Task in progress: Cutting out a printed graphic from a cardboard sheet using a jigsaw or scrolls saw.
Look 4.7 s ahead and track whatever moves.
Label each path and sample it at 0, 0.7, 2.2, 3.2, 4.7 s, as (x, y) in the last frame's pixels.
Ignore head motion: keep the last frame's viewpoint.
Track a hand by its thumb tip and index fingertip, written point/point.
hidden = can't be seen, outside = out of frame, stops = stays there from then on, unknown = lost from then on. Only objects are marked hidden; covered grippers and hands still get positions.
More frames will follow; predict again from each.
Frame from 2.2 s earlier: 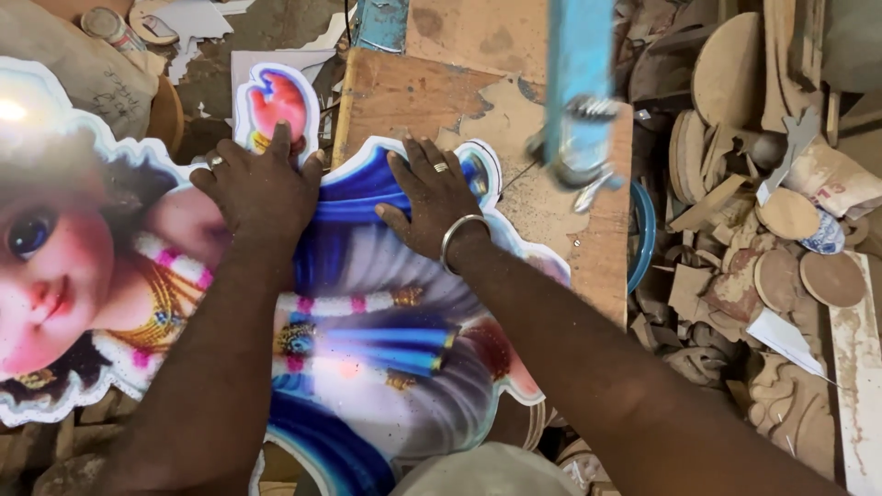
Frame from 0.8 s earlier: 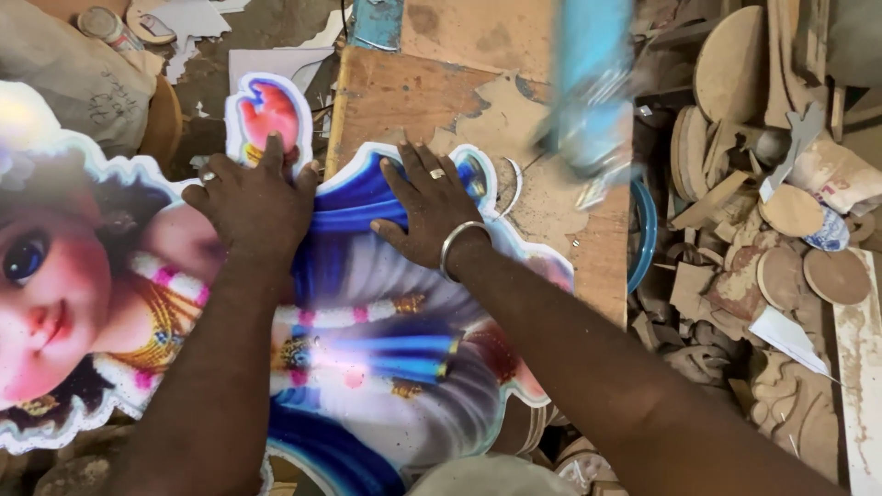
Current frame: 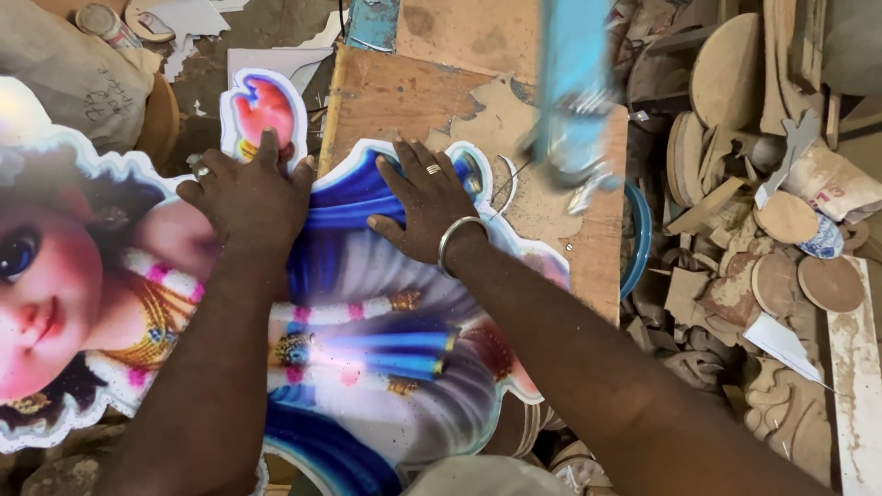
printed Krishna figure cutout: (291, 333) (291, 334) (267, 314) (252, 308) (257, 295)
thin curved white offcut strip: (514, 183) (514, 183) (514, 183) (526, 224) hidden
left hand: (307, 167)/(270, 138) (308, 167)/(272, 145) (312, 159)/(282, 129) (311, 166)/(283, 134) (233, 412)/(232, 420)
right hand: (372, 223)/(383, 156) (372, 220)/(383, 156) (359, 237)/(371, 175) (546, 227)/(550, 201) (439, 318)/(440, 265)

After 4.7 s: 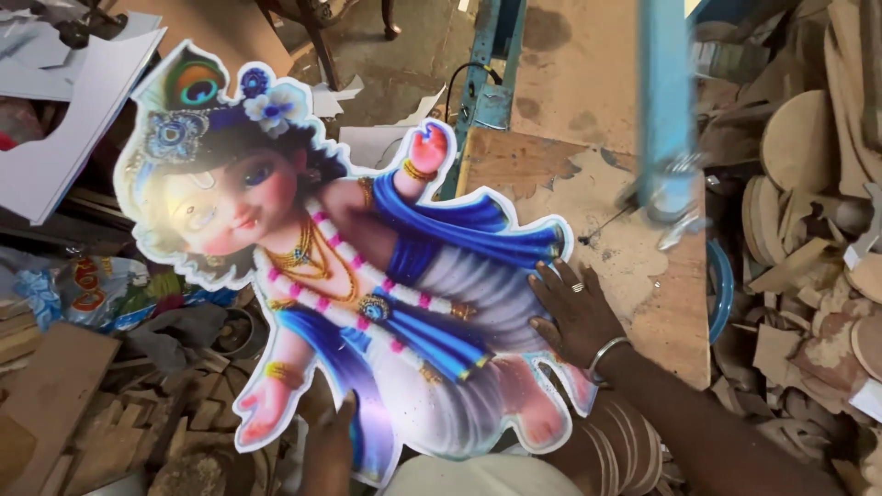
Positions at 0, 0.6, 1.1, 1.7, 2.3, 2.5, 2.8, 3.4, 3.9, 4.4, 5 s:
printed Krishna figure cutout: (379, 299) (376, 254) (387, 225) (406, 206) (427, 187) (430, 184) (430, 179) (425, 174) (428, 171) (426, 175) (421, 180)
left hand: (351, 399)/(346, 408) (320, 325)/(313, 342) (321, 289)/(286, 298) (328, 246)/(300, 243) (347, 200)/(331, 178) (351, 191)/(332, 177) (356, 177)/(332, 176) (556, 208)/(565, 168) (565, 199)/(573, 165) stops
right hand: (532, 323)/(532, 277) (510, 330)/(525, 283) (497, 288)/(499, 257) (477, 293)/(487, 250) (473, 284)/(499, 242) (472, 282)/(501, 240) (473, 277)/(504, 236) (471, 271)/(503, 229) (472, 270)/(504, 228) (546, 286)/(582, 270) (567, 284)/(598, 268)

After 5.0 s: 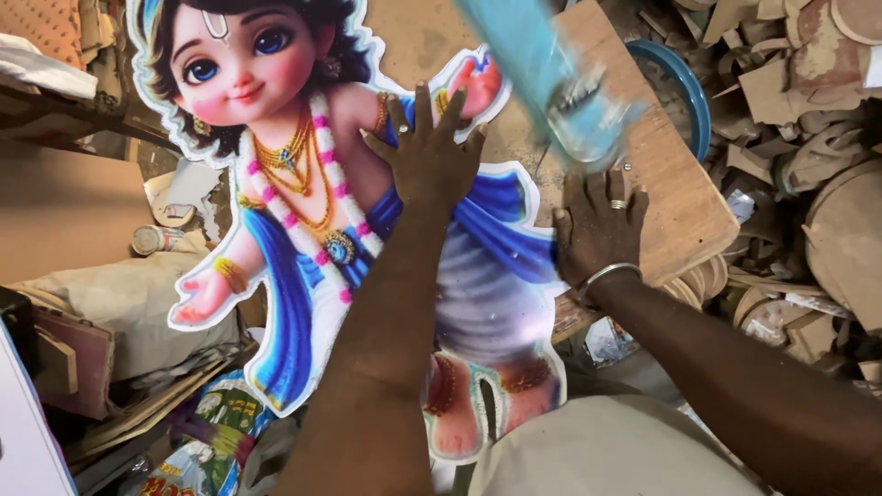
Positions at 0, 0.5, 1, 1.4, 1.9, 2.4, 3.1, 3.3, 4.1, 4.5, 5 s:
printed Krishna figure cutout: (345, 244) (347, 249) (348, 254) (351, 262) (351, 269) (348, 275) (352, 285) (355, 289) (351, 273) stops
left hand: (484, 135)/(461, 89) (482, 134)/(454, 90) (478, 136)/(449, 94) (472, 136)/(443, 98) (466, 135)/(436, 100) (458, 134)/(425, 98) (444, 133)/(409, 103) (442, 135)/(407, 106) (447, 138)/(413, 103) (443, 136)/(412, 103) (440, 130)/(410, 102)
right hand: (558, 216)/(574, 175) (558, 213)/(569, 176) (560, 213)/(568, 169) (561, 209)/(564, 165) (559, 200)/(562, 159) (554, 191)/(554, 149) (545, 182)/(544, 148) (545, 183)/(545, 146) (546, 188)/(547, 145) (544, 180)/(547, 161) (544, 176)/(550, 172)

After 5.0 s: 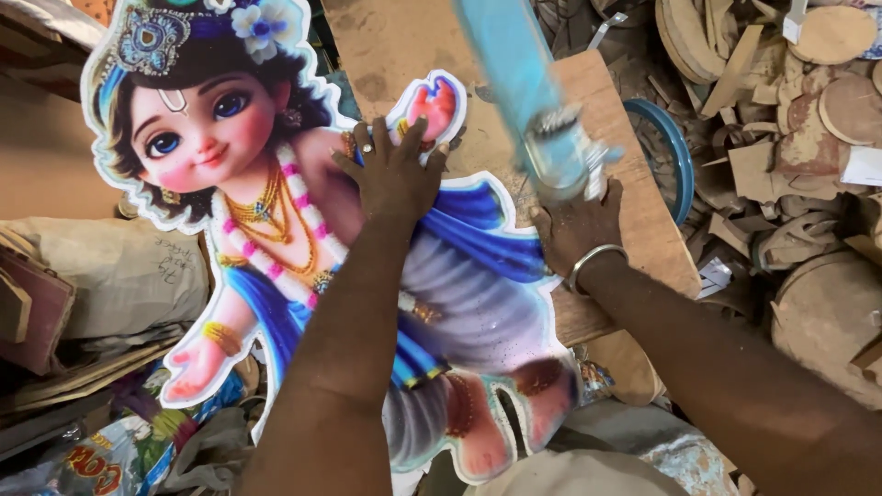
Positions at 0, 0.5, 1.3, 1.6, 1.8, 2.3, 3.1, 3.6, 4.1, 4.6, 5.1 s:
left hand: (445, 154)/(421, 123) (442, 151)/(417, 122) (439, 154)/(414, 124) (437, 151)/(417, 122) (435, 151)/(418, 121) (436, 156)/(420, 125) (309, 353)/(258, 340) (293, 411)/(304, 401) (276, 408)/(286, 401) (291, 422)/(301, 416) (294, 415)/(305, 406)
right hand: (537, 213)/(544, 210) (540, 206)/(546, 195) (539, 202)/(546, 187) (535, 216)/(540, 180) (528, 226)/(526, 184) (535, 210)/(565, 162) (531, 210)/(537, 172) stops

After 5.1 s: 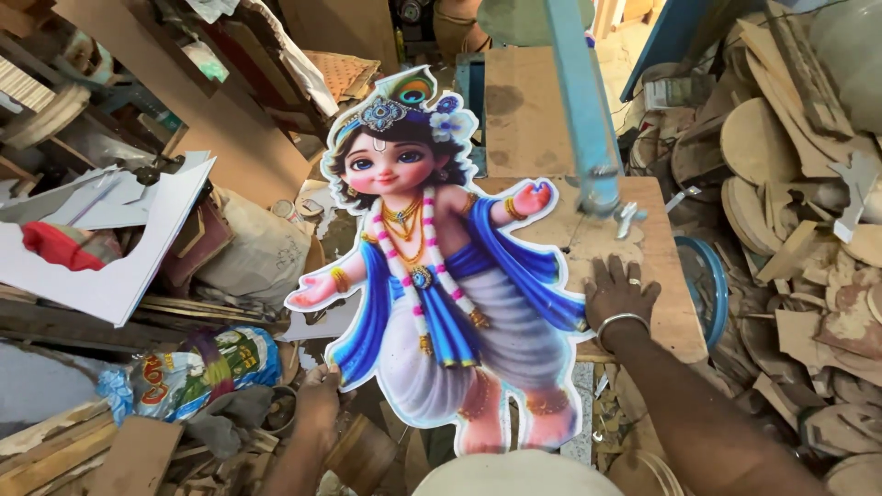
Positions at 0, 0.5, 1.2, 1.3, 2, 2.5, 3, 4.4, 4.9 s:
printed Krishna figure cutout: (425, 274) (424, 268) (420, 267) (421, 268) (416, 278) (417, 274) (432, 256) (414, 247) (421, 248)
left hand: (336, 366)/(345, 367) (335, 356)/(345, 356) (313, 328)/(326, 329) (312, 328)/(325, 335) (322, 315)/(320, 335) (323, 310)/(319, 324) (335, 269)/(325, 288) (336, 327)/(317, 329) (335, 324)/(316, 320)
right hand: (589, 285)/(599, 259) (581, 287)/(589, 263) (560, 318)/(557, 285) (559, 320)/(557, 287) (556, 329)/(552, 295) (556, 342)/(549, 303) (553, 349)/(551, 310) (536, 316)/(518, 285) (590, 327)/(598, 289)

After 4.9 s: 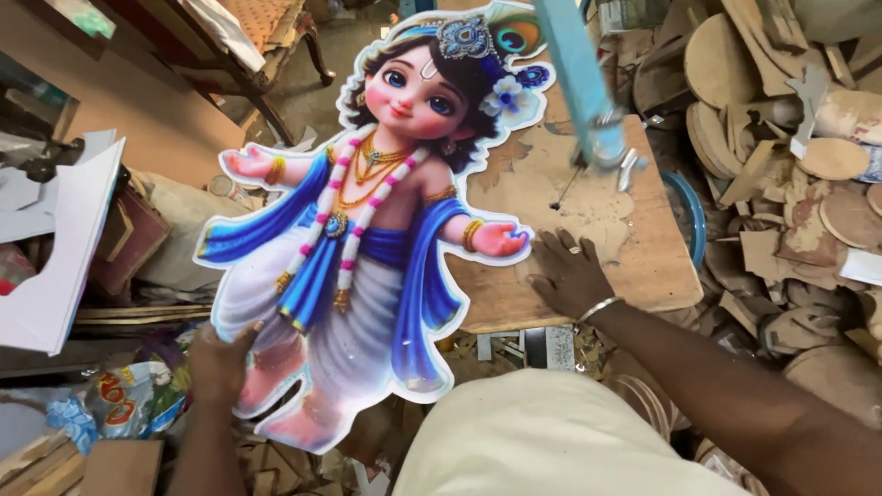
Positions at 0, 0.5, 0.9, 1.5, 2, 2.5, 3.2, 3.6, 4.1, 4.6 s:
printed Krishna figure cutout: (342, 226) (350, 221) (366, 207) (387, 222) (388, 260) (387, 272) (391, 290) (394, 297) stops
left hand: (260, 326)/(237, 324) (266, 322)/(239, 315) (277, 290)/(246, 290) (289, 315)/(272, 302) (309, 377)/(276, 383) (320, 396)/(301, 380) (343, 439)/(334, 436) (355, 451)/(337, 437) (361, 455)/(350, 447) (363, 465)/(347, 460)
right hand: (533, 282)/(537, 241) (525, 283)/(538, 238) (539, 288)/(555, 248) (563, 229)/(580, 205) (563, 230)/(573, 201) (560, 226)/(565, 194) (557, 215)/(556, 181) (555, 211)/(551, 180) stops

